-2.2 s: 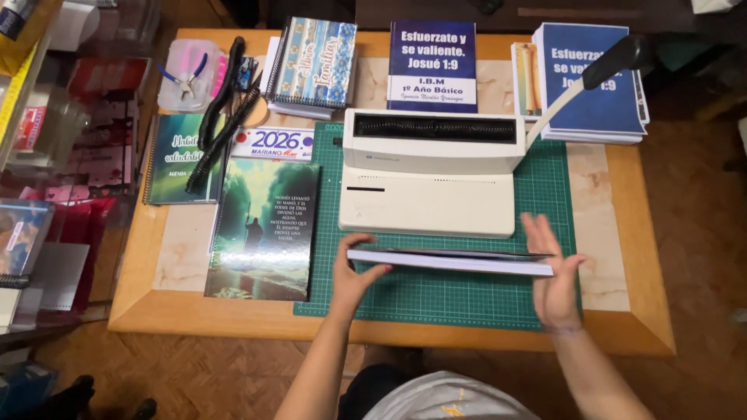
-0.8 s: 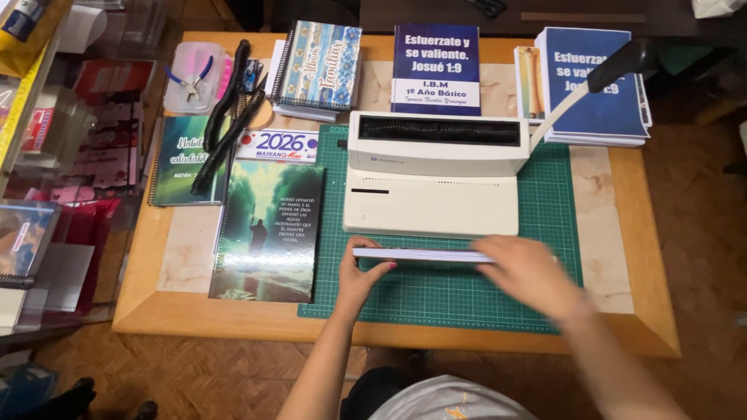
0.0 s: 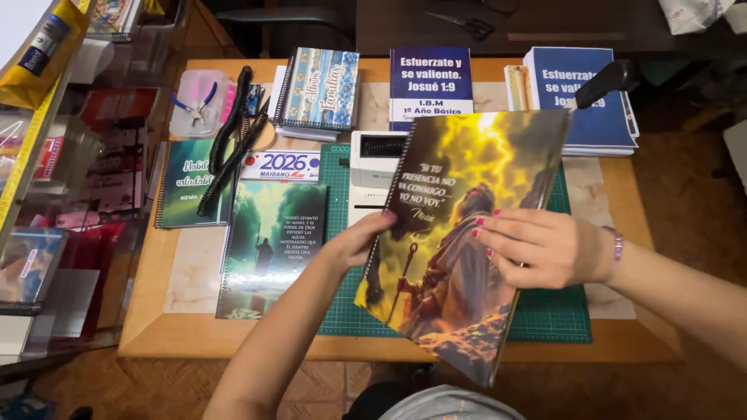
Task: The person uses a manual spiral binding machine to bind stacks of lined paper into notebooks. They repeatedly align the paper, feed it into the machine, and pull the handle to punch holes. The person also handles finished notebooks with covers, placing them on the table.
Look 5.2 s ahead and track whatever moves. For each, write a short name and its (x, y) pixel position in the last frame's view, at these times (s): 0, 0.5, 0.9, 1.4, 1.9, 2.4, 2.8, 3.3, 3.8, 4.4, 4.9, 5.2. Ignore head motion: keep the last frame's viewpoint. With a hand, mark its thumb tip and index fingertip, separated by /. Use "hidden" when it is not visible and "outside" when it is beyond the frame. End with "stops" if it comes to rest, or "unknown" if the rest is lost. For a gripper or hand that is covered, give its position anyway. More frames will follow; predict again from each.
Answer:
notebook with yellow illustrated cover: (461, 239) (423, 201) (409, 209) (408, 228) (419, 239) (327, 256) (288, 256) (285, 257) (284, 256) (280, 254) (281, 254) (268, 256)
left hand: (401, 215)/(413, 220) (389, 208)/(378, 201) (376, 209)/(366, 203) (367, 220)/(360, 214) (362, 236)/(362, 222) (283, 256)/(282, 241) (249, 256)/(241, 245) (268, 233)/(252, 215) (307, 233)/(295, 209) (297, 234)/(293, 210) (295, 232)/(296, 214) (378, 252)/(384, 242)
right hand: (489, 254)/(493, 261) (457, 200)/(470, 174) (442, 203)/(450, 183) (451, 248)/(458, 214) (466, 258)/(472, 229) (362, 268)/(370, 248) (319, 266)/(329, 251) (318, 266)/(327, 254) (317, 267)/(327, 253) (308, 266)/(302, 232) (327, 255)/(322, 228) (424, 248)/(417, 237)

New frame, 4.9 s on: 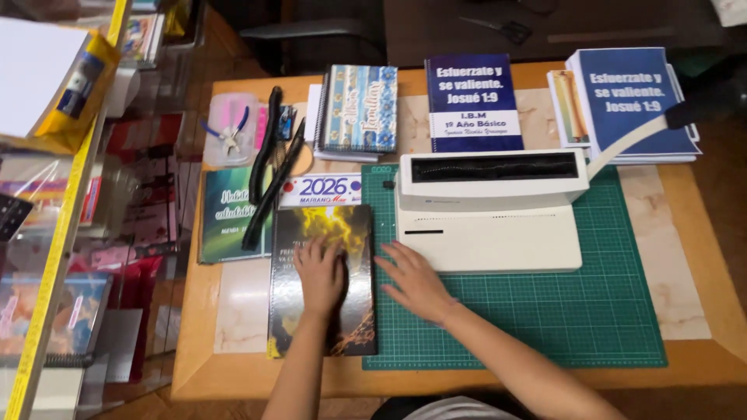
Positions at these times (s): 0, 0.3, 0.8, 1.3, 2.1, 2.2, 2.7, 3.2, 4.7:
navy I.B.M cover with white reverse: (473, 104) (473, 104) (473, 104) (473, 104) (469, 112) (470, 112) (492, 68) (496, 165) (332, 279)
left hand: (341, 260)/(342, 242) (430, 278)/(437, 268) (465, 275)/(464, 242) (472, 164)/(478, 158) (445, 134)/(424, 132) (444, 132)/(424, 131) (449, 106)/(424, 87) (459, 241)/(464, 220) (368, 290)/(346, 268)
right hand: (381, 286)/(375, 259) (480, 272)/(471, 261) (511, 280)/(510, 250) (525, 183)/(523, 162) (484, 135)/(500, 121) (485, 135)/(502, 121) (523, 117)/(529, 96) (554, 225)/(518, 198) (439, 281)/(435, 273)

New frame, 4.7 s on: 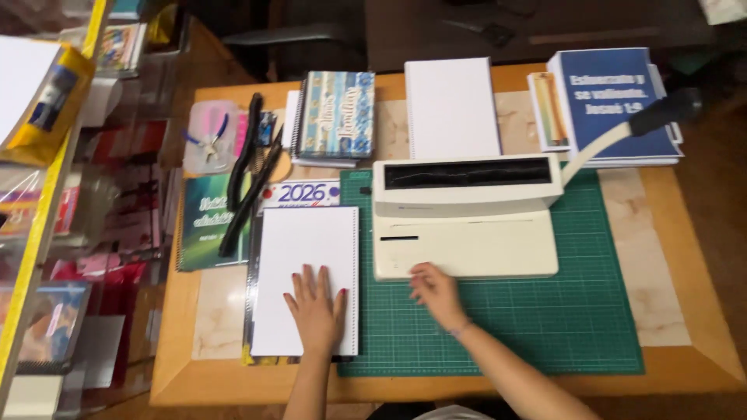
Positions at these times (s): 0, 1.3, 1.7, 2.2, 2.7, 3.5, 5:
sheaf of paper with blue title page: hidden (607, 108) (621, 103) (667, 125) (648, 263) (623, 265) (634, 263)
stack of white lined paper: hidden (654, 151) (675, 144) (741, 165) (728, 331) (696, 349) (638, 261)
left hand: (344, 291)/(323, 269) (612, 163)/(577, 168) (607, 165)/(572, 166) (568, 161)/(588, 179) (595, 266)/(568, 244) (615, 310)/(575, 273) (633, 311)/(589, 266)
right hand: (417, 281)/(413, 273) (626, 122)/(630, 130) (647, 127)/(638, 133) (721, 132)/(699, 114) (688, 293)/(681, 269) (639, 284)/(662, 264) (630, 297)/(655, 270)

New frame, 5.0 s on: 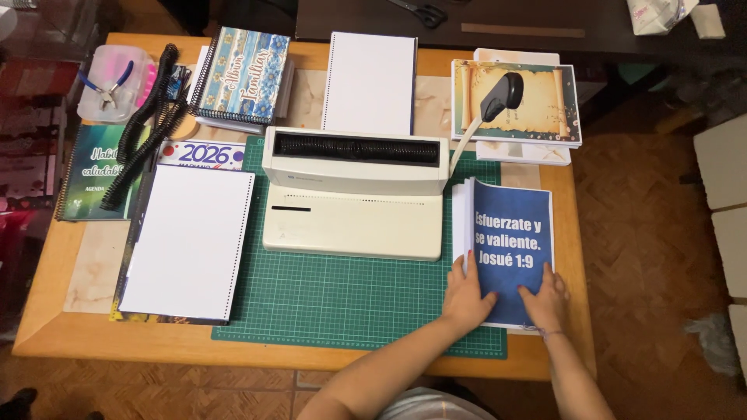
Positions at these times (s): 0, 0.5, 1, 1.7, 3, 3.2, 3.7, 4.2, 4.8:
sheaf of paper with blue title page: (509, 252) (506, 254) (505, 264) (399, 185) (379, 204) (381, 202) (381, 197) (375, 268) (365, 248)
left hand: (495, 295)/(468, 251) (488, 273)/(481, 259) (445, 262)/(460, 245) (269, 182)/(334, 195) (320, 209)/(315, 196) (322, 210)/(316, 201) (312, 213)/(313, 208) (286, 230)/(306, 224) (285, 227)/(302, 214)
right hand: (519, 287)/(546, 264) (519, 286)/(546, 263) (566, 259)/(579, 236) (475, 180)/(482, 175) (422, 219)/(433, 193) (422, 215)/(434, 189) (416, 218)/(433, 194) (449, 219)/(426, 232) (419, 250)/(418, 247)

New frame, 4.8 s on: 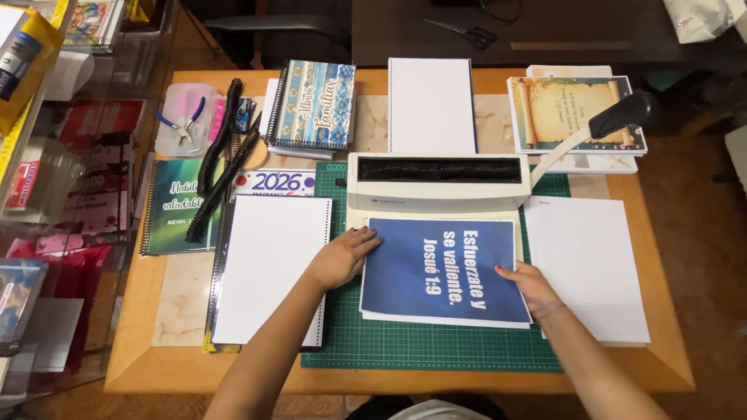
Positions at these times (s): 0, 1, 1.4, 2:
sheaf of paper with blue title page: (444, 271) (445, 255) (447, 247) (451, 247)
left hand: (365, 254)/(380, 240) (393, 246)/(378, 222) (393, 236)/(378, 221) (399, 255)/(376, 234)
right hand: (496, 270)/(492, 267) (488, 255)/(486, 253) (487, 241)/(484, 237) (494, 238)/(493, 242)

